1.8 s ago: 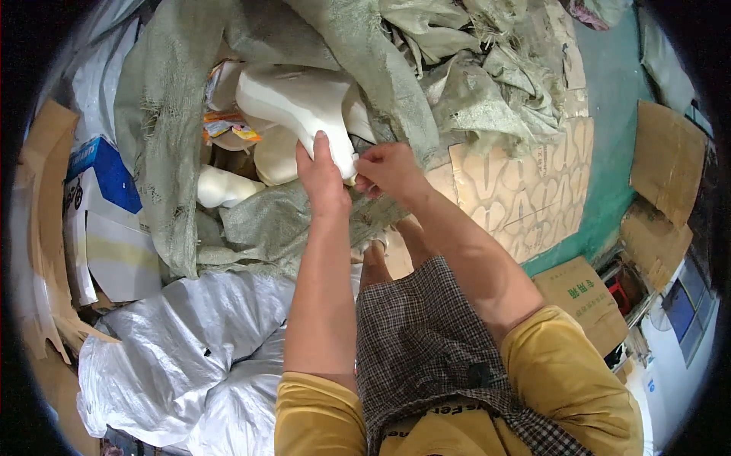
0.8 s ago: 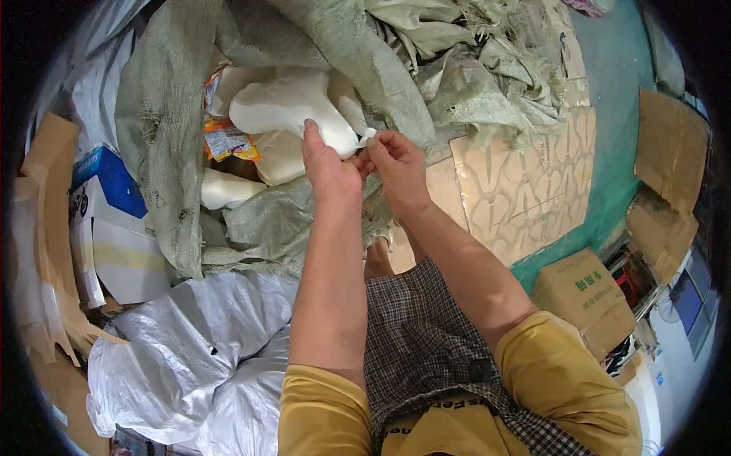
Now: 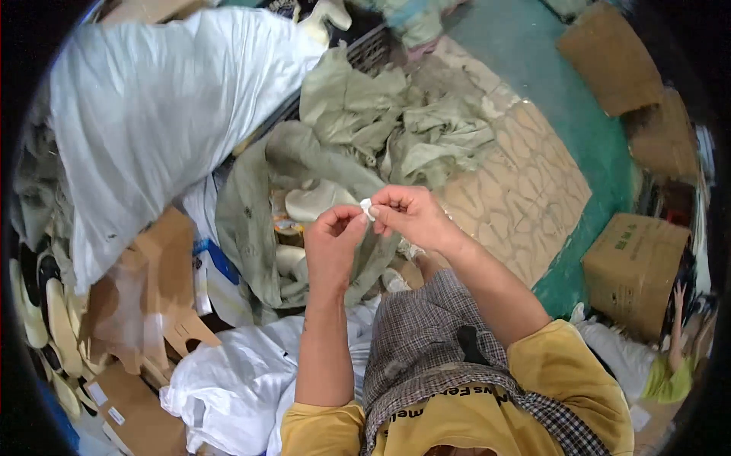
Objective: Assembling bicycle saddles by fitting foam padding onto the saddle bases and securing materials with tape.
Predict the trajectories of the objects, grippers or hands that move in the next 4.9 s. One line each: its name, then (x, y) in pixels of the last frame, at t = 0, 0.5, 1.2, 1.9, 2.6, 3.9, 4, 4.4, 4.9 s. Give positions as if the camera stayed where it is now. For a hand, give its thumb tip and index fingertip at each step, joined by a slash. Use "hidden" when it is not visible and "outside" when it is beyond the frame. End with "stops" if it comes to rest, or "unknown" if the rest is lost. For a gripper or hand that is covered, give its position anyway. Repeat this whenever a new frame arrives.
small white foam scrap: (367, 209) (624, 284) (625, 347) (632, 335) (632, 343) (570, 452) (567, 455) outside outside
left hand: (362, 218)/(360, 212) (610, 283)/(605, 286) (546, 240)/(548, 232) (633, 334)/(635, 331) (627, 333)/(627, 331) (581, 439)/(581, 439) (568, 453)/(568, 453) outside outside
right hand: (374, 211)/(369, 213) (625, 290)/(617, 286) (626, 347)/(621, 344) (632, 344)/(625, 339) (638, 360)/(640, 351) (575, 444)/(575, 444) outside outside outside

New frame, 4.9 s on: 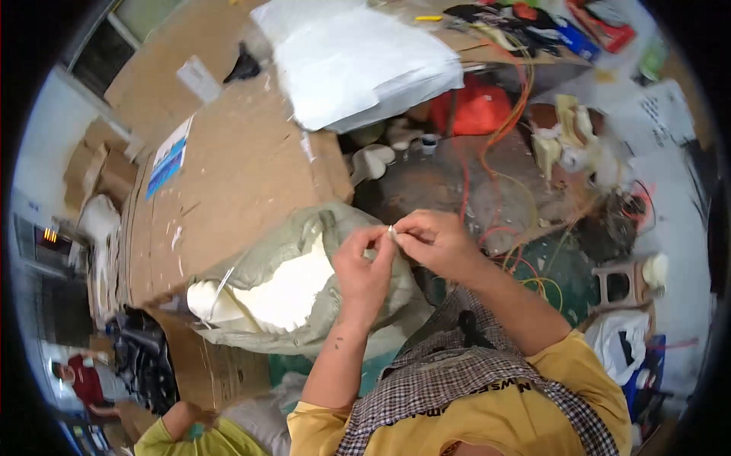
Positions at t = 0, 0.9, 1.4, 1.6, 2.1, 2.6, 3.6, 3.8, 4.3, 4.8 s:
small white foam scrap: (392, 231) (344, 71) (295, 72) (287, 81) (305, 74) (321, 68) (311, 79) (312, 79) (321, 63) (329, 73)
left hand: (389, 237)/(387, 235) (323, 78)/(330, 80) (292, 82)/(292, 82) (287, 87)/(288, 88) (306, 81)/(309, 85) (323, 65)/(322, 71) (318, 79)/(312, 82) (318, 79)/(314, 82) (319, 85)/(325, 86) (341, 94)/(333, 96)
right hand: (403, 237)/(400, 234) (347, 66)/(348, 72) (296, 65)/(296, 70) (285, 72)/(287, 74) (311, 62)/(306, 63) (326, 66)/(325, 68) (318, 73)/(315, 74) (319, 73)/(316, 74) (320, 58)/(332, 62) (332, 71)/(338, 75)

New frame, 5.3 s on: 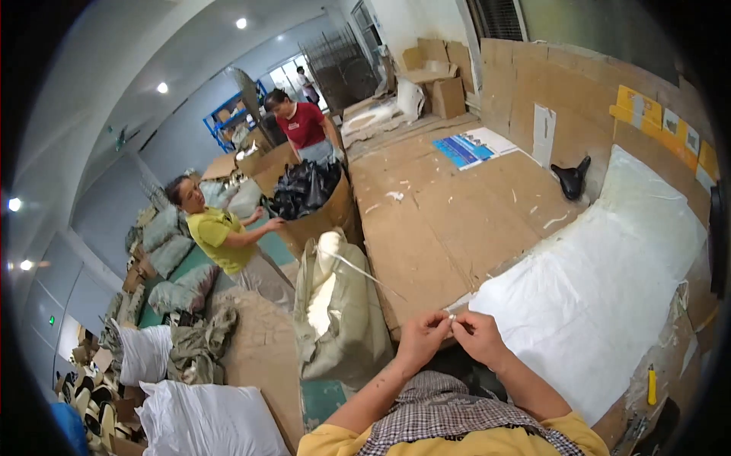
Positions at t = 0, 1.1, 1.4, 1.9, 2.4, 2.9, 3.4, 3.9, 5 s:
small white foam scrap: (452, 318) (456, 333) (454, 339) (464, 328) (476, 339) (493, 311) (488, 318) (484, 315) (474, 310)
left hand: (450, 322)/(450, 319) (454, 338)/(450, 337) (452, 340)/(452, 342) (460, 332)/(457, 333) (470, 335)/(472, 340) (464, 309)/(469, 305) (482, 326)/(482, 318) (481, 322)/(482, 316) (424, 323)/(430, 322)
right hand: (455, 326)/(455, 324) (458, 339)/(460, 337) (458, 343)/(460, 342) (465, 334)/(467, 334) (480, 338)/(477, 341) (497, 312)/(493, 318) (493, 326)/(496, 328) (486, 322)/(489, 324) (481, 310)/(476, 312)

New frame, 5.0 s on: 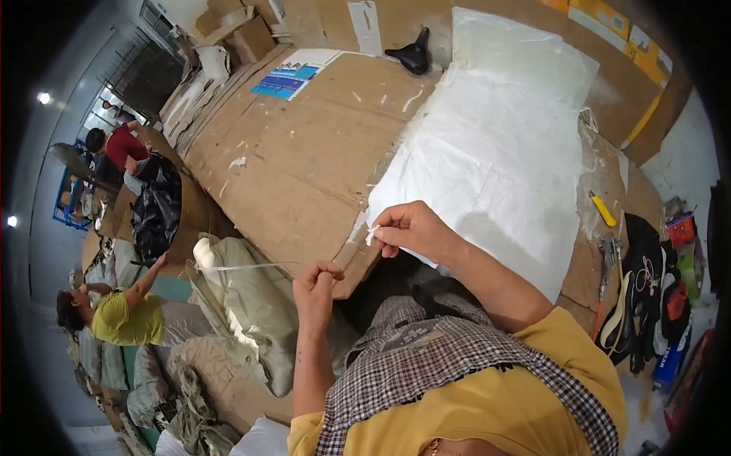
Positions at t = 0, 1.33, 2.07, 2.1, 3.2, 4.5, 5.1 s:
small white foam scrap: (371, 235) (361, 255) hidden hidden hidden hidden (436, 159)
white foam saddle with black base: (619, 323) (619, 323) (619, 323) (619, 323) (619, 323) (408, 276) (384, 230)
left hand: (330, 275)/(335, 270) (356, 258)/(355, 254) (354, 277)/(357, 278) (350, 273)/(353, 276) (587, 297)/(589, 289) (326, 272)/(403, 260) (367, 254)/(375, 232)
right hand: (379, 231)/(375, 235) (365, 258)/(369, 257) (357, 283)/(357, 280) (355, 279)/(355, 275) (613, 351)/(615, 350) (484, 238)/(485, 236) (439, 166)/(436, 166)

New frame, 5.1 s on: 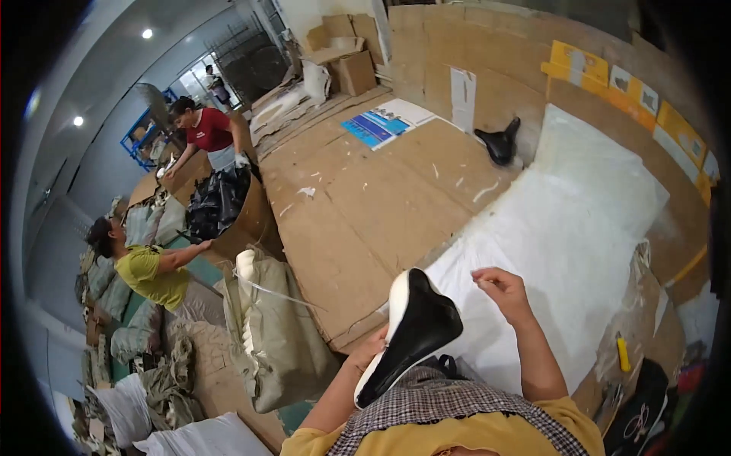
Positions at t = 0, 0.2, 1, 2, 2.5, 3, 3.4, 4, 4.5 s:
small white foam scrap: (482, 280) (499, 273) (530, 169) hidden hidden hidden hidden (463, 279) hidden
white foam saddle with black base: (411, 328) (404, 303) (373, 231) (341, 222) (358, 235) (443, 269) (465, 258) stops
black saddle covers: (499, 142) (499, 142) (499, 142) (395, 145) (346, 191) stops
left hand: (387, 345)/(404, 322) (388, 311)/(405, 302) (362, 238)/(370, 239) (340, 242)/(337, 239) (370, 263)/(361, 253) (453, 299)/(442, 276) (461, 279)/(469, 285) (442, 278)/(448, 286) (369, 320)/(362, 313)
right hand: (482, 288)/(480, 288) (504, 269)/(500, 271) (521, 163)/(524, 163) (403, 126)/(404, 126) (419, 196)/(418, 196) (480, 267)/(475, 264) (467, 274)/(461, 273) (470, 272)/(467, 268) (472, 292)/(469, 291)

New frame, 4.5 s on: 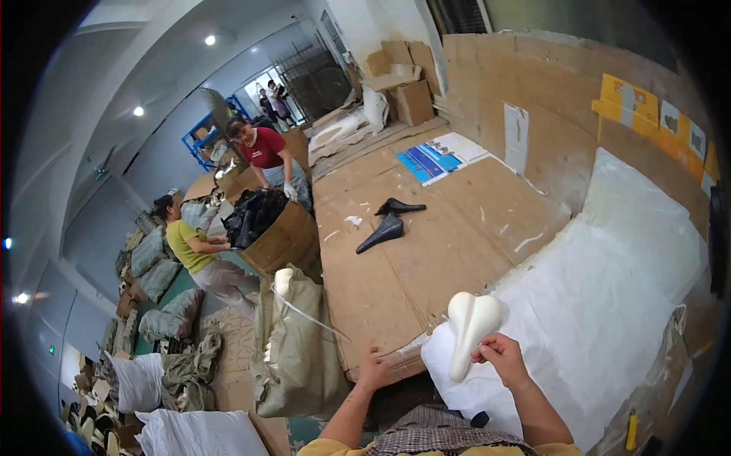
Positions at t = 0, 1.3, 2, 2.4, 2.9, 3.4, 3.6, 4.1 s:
small white foam scrap: hidden (509, 293) (501, 290) (495, 287) hidden hidden hidden (497, 311)
white foam saddle with black base: (472, 326) (489, 290) (455, 294) (476, 321) (467, 342) (452, 341) (425, 343) (388, 357)
left hand: (382, 356)/(377, 347) (442, 326)/(448, 328) (429, 336)/(429, 312) (404, 339)/(415, 307) (414, 352)/(411, 311) (381, 356)/(370, 320) (351, 329)/(324, 293) (382, 345)/(367, 300)
right hand: (482, 347)/(479, 345) (513, 294)/(511, 289) (495, 308)/(491, 300) (501, 292)/(499, 284) (499, 306)/(504, 293) (513, 288)/(522, 271) (509, 291)/(516, 276) (495, 311)/(500, 296)

